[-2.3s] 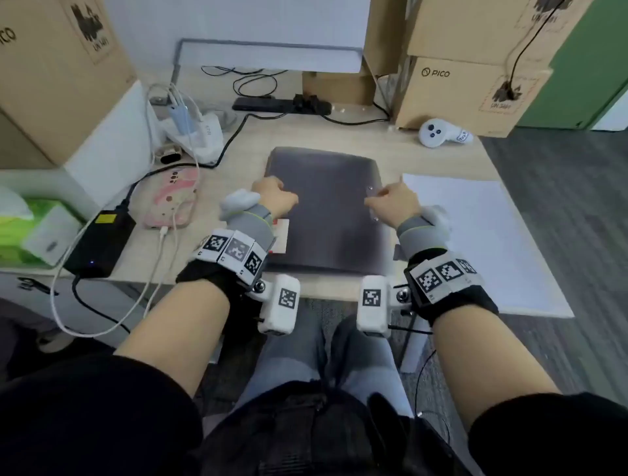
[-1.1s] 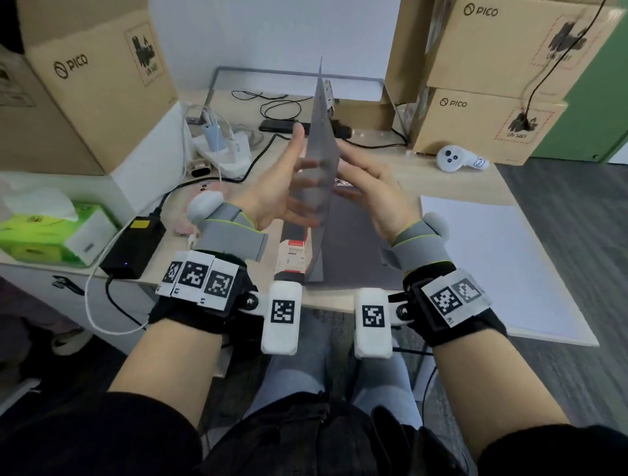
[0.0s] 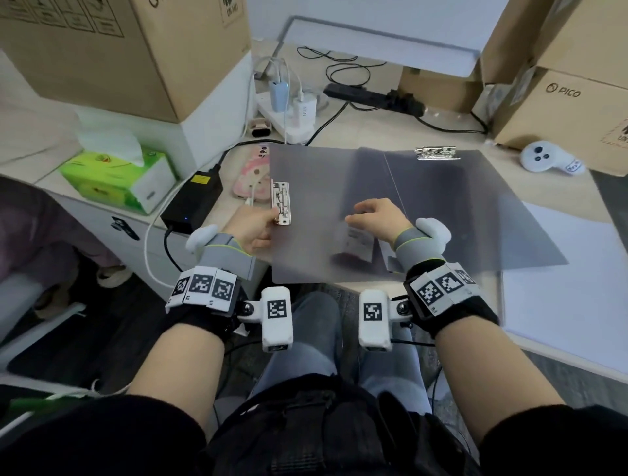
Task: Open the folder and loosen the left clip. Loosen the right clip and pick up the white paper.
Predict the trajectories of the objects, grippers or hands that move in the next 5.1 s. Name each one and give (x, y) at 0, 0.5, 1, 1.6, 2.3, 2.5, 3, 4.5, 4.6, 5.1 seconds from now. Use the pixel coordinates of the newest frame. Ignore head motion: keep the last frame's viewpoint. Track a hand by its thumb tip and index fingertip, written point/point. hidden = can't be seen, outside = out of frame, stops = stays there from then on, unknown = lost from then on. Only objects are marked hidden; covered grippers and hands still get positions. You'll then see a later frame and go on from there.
gray translucent clip folder: (392, 211) (394, 213) (397, 213) (398, 215) (386, 210) (386, 210) (380, 218) (366, 261) (364, 262) (371, 260)
left hand: (278, 211)/(287, 215) (283, 218)/(287, 221) (284, 180)/(287, 201) (307, 174)/(314, 162) (446, 231)/(449, 220) (452, 234)/(453, 222) (448, 221)/(449, 213) (443, 182)/(448, 183) (440, 184)/(443, 185) (472, 165)/(476, 163)
right hand: (345, 219)/(352, 209) (347, 223)/(352, 200) (347, 226)/(355, 200) (360, 218)/(363, 202) (519, 243)/(540, 236) (510, 241)/(538, 237) (542, 256)/(535, 263) (469, 218)/(481, 206) stops

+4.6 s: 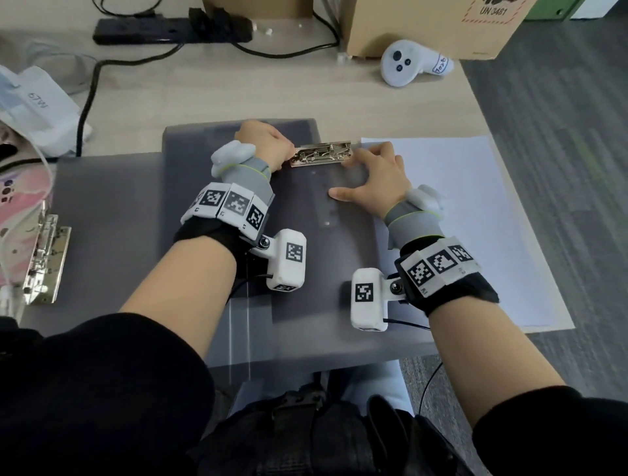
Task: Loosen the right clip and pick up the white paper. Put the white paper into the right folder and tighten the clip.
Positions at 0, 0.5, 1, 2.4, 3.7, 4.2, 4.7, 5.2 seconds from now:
gray translucent clip folder: (247, 265) (250, 265) (252, 263) (233, 247) stops
white paper sheet: (463, 221) (463, 221) (463, 221) (443, 209) (447, 190) (342, 245) (344, 234) (345, 228)
left hand: (287, 150)/(293, 150) (311, 116)/(311, 116) (371, 129)/(383, 151) (460, 252)/(452, 236) (390, 218)/(410, 198) (269, 273)/(284, 255) (259, 261)/(263, 225) (263, 251)/(268, 220)
right hand: (330, 191)/(344, 162) (329, 190)/(343, 169) (348, 194)/(349, 173) (493, 276)/(536, 243) (537, 293)/(541, 299) (438, 304)/(417, 267) (435, 285)/(418, 247) (434, 274)/(417, 241)

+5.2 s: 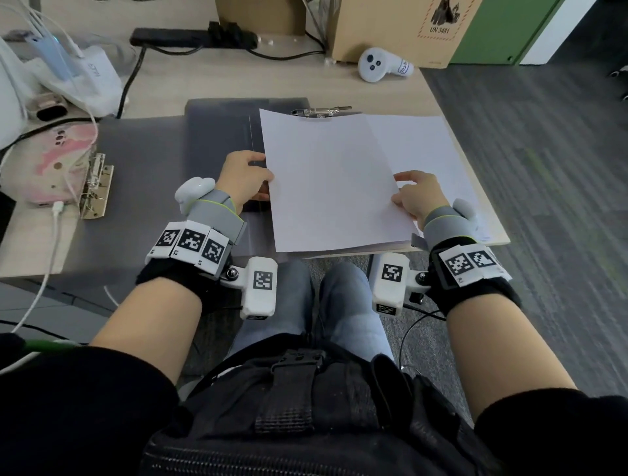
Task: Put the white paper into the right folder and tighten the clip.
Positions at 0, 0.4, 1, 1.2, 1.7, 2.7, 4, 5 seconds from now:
gray translucent clip folder: (240, 191) (240, 191) (240, 191) (240, 191) (240, 191) (244, 200) (239, 217) (243, 219)
white paper sheet: (332, 180) (326, 182) (329, 179) (327, 175) (321, 179) (318, 174) (323, 177) (323, 177)
left hand: (268, 178)/(272, 159) (264, 180)/(262, 165) (296, 146)/(301, 129) (304, 146)/(302, 125) (279, 124)/(280, 124) (280, 125)/(289, 89) (284, 112)/(279, 109) (288, 112)/(282, 111)
right hand: (400, 201)/(387, 181) (395, 194)/(385, 178) (370, 161)/(369, 150) (355, 140)/(352, 132) (344, 126)/(334, 113) (313, 99)/(305, 94) (309, 130)/(311, 112) (308, 130)/(310, 113)

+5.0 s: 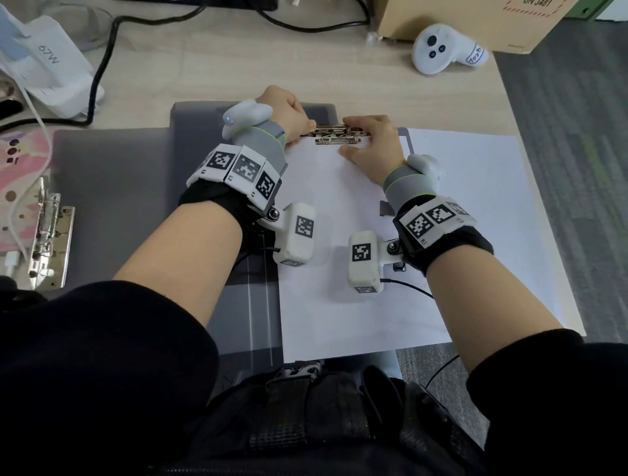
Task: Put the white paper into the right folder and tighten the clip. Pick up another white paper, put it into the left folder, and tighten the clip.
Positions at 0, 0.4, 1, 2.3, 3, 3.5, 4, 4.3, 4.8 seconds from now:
gray translucent clip folder: (250, 236) (259, 227) (222, 193) (222, 193) (222, 193) (222, 193) (305, 196) (294, 182) (300, 179)
white paper sheet: (486, 216) (486, 216) (472, 218) (534, 177) (584, 172) (321, 169) (193, 216) (164, 221) (170, 227)
left hand: (314, 122)/(306, 124) (332, 111)/(337, 110) (467, 235)/(468, 224) (470, 218)/(476, 196) (478, 212)/(473, 195) (231, 232)/(229, 203) (42, 276)/(51, 247) (15, 267)/(35, 235) (26, 243)/(51, 213)
right hand: (339, 149)/(343, 122) (369, 156)/(372, 126) (512, 266)/(538, 257) (617, 273)/(610, 245) (627, 302)/outside (387, 248)/(386, 215) (249, 263)/(235, 243) (213, 266)/(202, 239) (210, 271)/(206, 244)

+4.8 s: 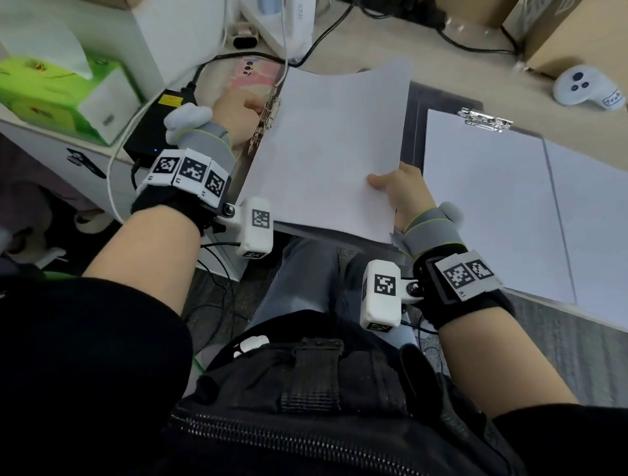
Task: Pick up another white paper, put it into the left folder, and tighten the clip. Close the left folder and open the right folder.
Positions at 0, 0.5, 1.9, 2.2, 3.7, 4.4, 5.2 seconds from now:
gray translucent clip folder: (412, 167) (414, 165) (413, 168) (412, 165) (409, 175) (408, 157) (509, 173)
white paper sheet: (332, 152) (331, 153) (327, 153) (330, 154) (328, 156) (363, 132) hidden
left hand: (250, 123)/(264, 112) (256, 124)/(264, 90) (253, 106)/(247, 154) (262, 118)/(245, 165) (255, 137)/(253, 142) (303, 64)/(314, 61) (510, 178)/(514, 167)
right hand: (369, 182)/(367, 165) (369, 183)/(367, 170) (369, 186)/(364, 172) (368, 187)/(366, 175) (385, 177)/(396, 152) (361, 165)/(368, 145) outside

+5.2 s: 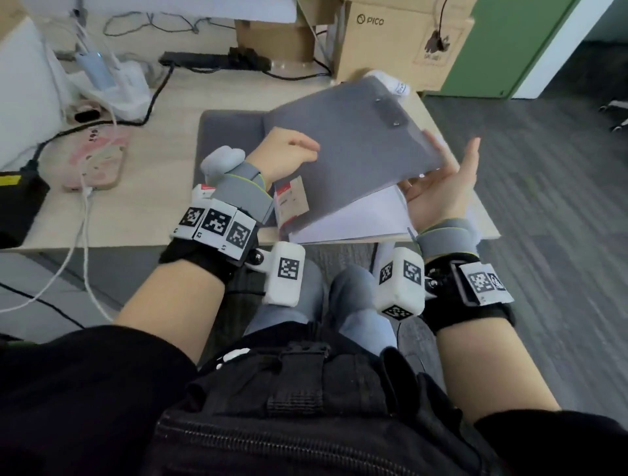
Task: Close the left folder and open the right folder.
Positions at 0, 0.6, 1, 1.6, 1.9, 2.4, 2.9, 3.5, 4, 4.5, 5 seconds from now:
gray translucent clip folder: (348, 157) (330, 167) (312, 156) (303, 147) (304, 138) (310, 157) (309, 162) (273, 187) (277, 202) stops
gray translucent clip folder: (231, 142) (231, 142) (231, 142) (233, 161) (226, 136) (129, 75) (94, 71) (212, 103) (270, 132) (318, 132) (273, 120)
left hand: (315, 154)/(319, 146) (284, 176)/(276, 175) (253, 151)/(254, 158) (233, 191)/(205, 196) (210, 167)/(209, 158) (110, 113)/(102, 101) (72, 119)/(67, 103) (176, 139)/(171, 129) (228, 160)/(223, 161) (284, 170)/(261, 175) (247, 50)/(273, 88)
right hand: (462, 134)/(417, 137) (393, 196)/(391, 201) (364, 179)/(363, 169) (356, 168)/(354, 156) (358, 165)/(358, 151) (359, 181)/(360, 168) (356, 186)/(363, 170) (313, 181)/(311, 169) (364, 150)/(344, 154) (387, 141)/(391, 126) (272, 75)/(275, 53)

